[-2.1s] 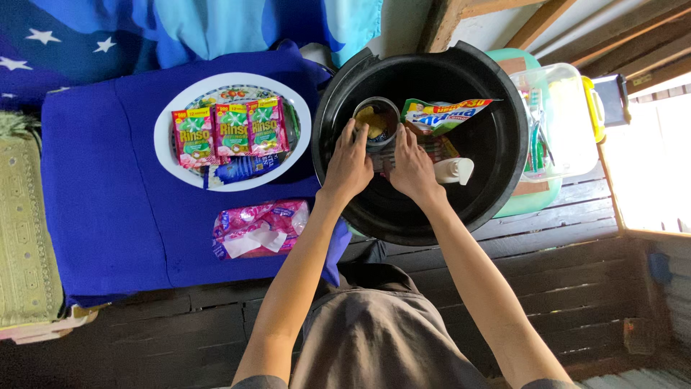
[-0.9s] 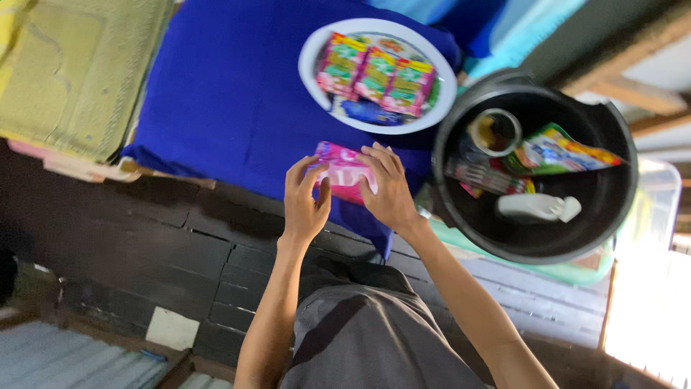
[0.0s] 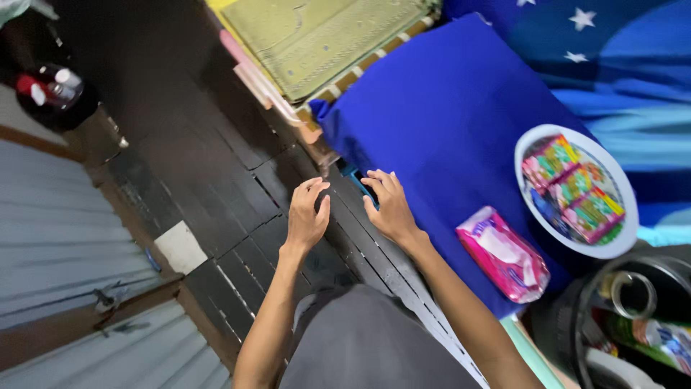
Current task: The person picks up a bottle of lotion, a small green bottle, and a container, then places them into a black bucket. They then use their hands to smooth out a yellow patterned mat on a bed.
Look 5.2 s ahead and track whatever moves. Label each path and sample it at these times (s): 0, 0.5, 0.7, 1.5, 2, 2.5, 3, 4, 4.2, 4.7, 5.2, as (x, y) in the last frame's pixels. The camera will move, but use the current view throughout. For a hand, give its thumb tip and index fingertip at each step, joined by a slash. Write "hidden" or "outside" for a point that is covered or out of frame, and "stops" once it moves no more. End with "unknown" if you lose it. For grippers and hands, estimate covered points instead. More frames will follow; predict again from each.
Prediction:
left hand: (326, 198)/(325, 184) (240, 165)/(231, 145) (213, 154)/(204, 136) (152, 58)/(141, 41) (120, 7)/outside outside outside outside outside outside outside
right hand: (366, 199)/(365, 181) (281, 161)/(276, 147) (257, 150)/(250, 136) (183, 51)/(175, 37) outside outside outside outside outside outside outside

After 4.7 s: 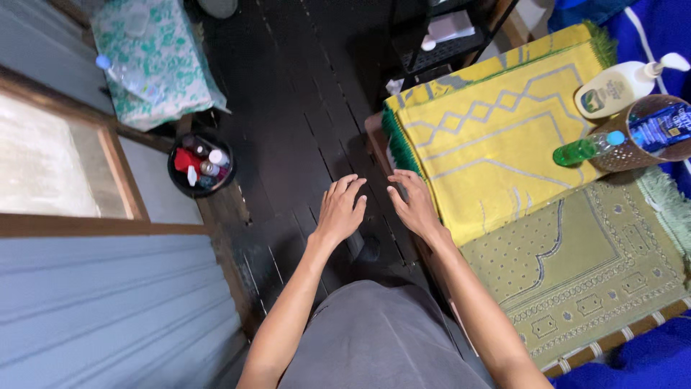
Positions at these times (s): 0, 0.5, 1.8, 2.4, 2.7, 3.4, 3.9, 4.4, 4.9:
white lotion pump bottle: (615, 89) (615, 89) (615, 89) (615, 89) (615, 89) (615, 89) (627, 103) (609, 103) (588, 93)
left hand: (363, 199)/(362, 180) (397, 161)/(400, 144) (486, 84)/(499, 74) (522, 83)/(539, 78) (547, 89)/(565, 85) (607, 79)/(636, 57) (622, 85)/(656, 54) (623, 80)/(632, 66) (586, 71)/(604, 57)
right hand: (391, 188)/(391, 178) (425, 159)/(426, 149) (501, 104)/(507, 98) (527, 110)/(538, 107) (551, 111)/(562, 109) (589, 111)/(631, 117) (605, 106)/(636, 117) (608, 106)/(626, 118) (599, 88)/(611, 92)

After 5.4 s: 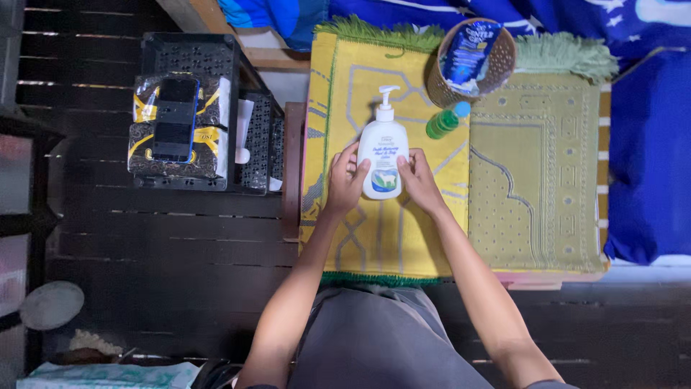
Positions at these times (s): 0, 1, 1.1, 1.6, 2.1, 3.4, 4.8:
white lotion pump bottle: (382, 156) (498, 204) (524, 214) (635, 295) outside outside outside
left hand: (367, 162)/(359, 143) (486, 208)/(486, 182) (513, 218)/(514, 193) (629, 296)/(626, 272) outside outside outside
right hand: (399, 158)/(400, 158) (511, 218)/(507, 209) (537, 228)/(531, 218) (649, 312)/(637, 300) outside outside outside

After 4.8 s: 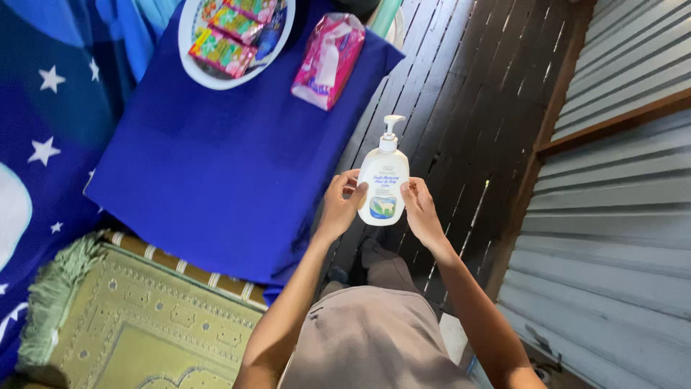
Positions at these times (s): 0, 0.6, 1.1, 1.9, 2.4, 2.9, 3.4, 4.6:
white lotion pump bottle: (383, 183) (419, 105) (471, 45) outside outside outside outside outside
left hand: (367, 185)/(362, 173) (407, 93)/(402, 85) (464, 29)/(455, 22) outside outside outside outside outside
right hand: (404, 185)/(400, 186) (446, 92)/(437, 98) (506, 23)/(493, 34) outside outside outside outside outside

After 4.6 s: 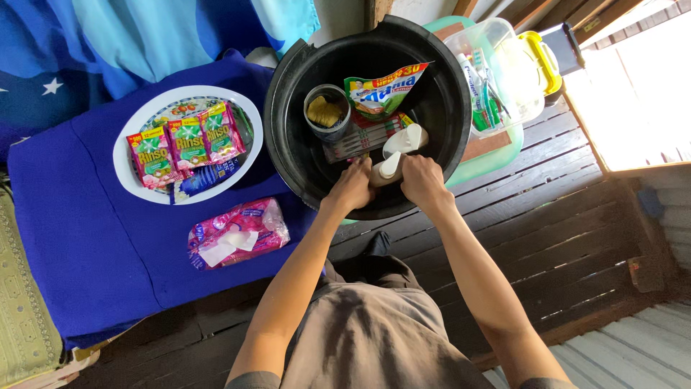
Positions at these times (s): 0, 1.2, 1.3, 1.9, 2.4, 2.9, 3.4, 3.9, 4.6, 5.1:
white lotion pump bottle: (385, 172) (384, 169) (355, 159) (355, 159) (355, 159) (355, 159) (355, 159) hidden hidden hidden
left hand: (371, 191)/(368, 159) (363, 179)/(370, 150) (360, 179)/(366, 149) (303, 195)/(293, 171) (195, 246)/(174, 228) (93, 305)/(65, 299) (35, 358)/(7, 357) outside outside outside
right hand: (411, 181)/(409, 171) (408, 172)/(405, 151) (407, 172)/(404, 150) (324, 183)/(321, 161) (220, 224)/(209, 205) (123, 272)/(105, 257) (63, 319)/(44, 310) outside outside outside

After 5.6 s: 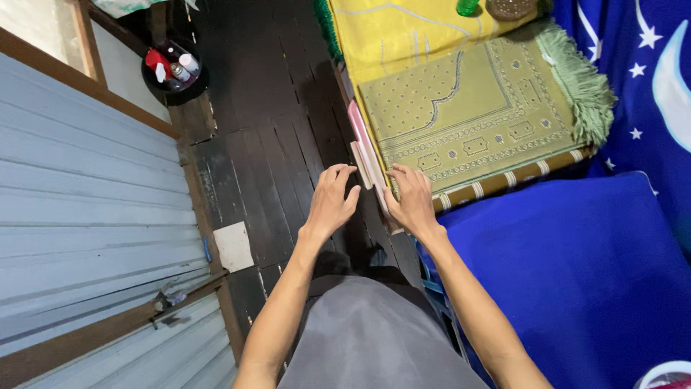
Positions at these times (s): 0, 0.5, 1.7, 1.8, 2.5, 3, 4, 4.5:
left hand: (357, 189)/(353, 169) (331, 145)/(327, 126) (270, 39)/(272, 25) (269, 35)/(271, 21) outside outside outside outside
right hand: (387, 190)/(389, 172) (363, 142)/(365, 126) (304, 52)/(309, 38) (302, 48)/(307, 34) outside outside outside outside

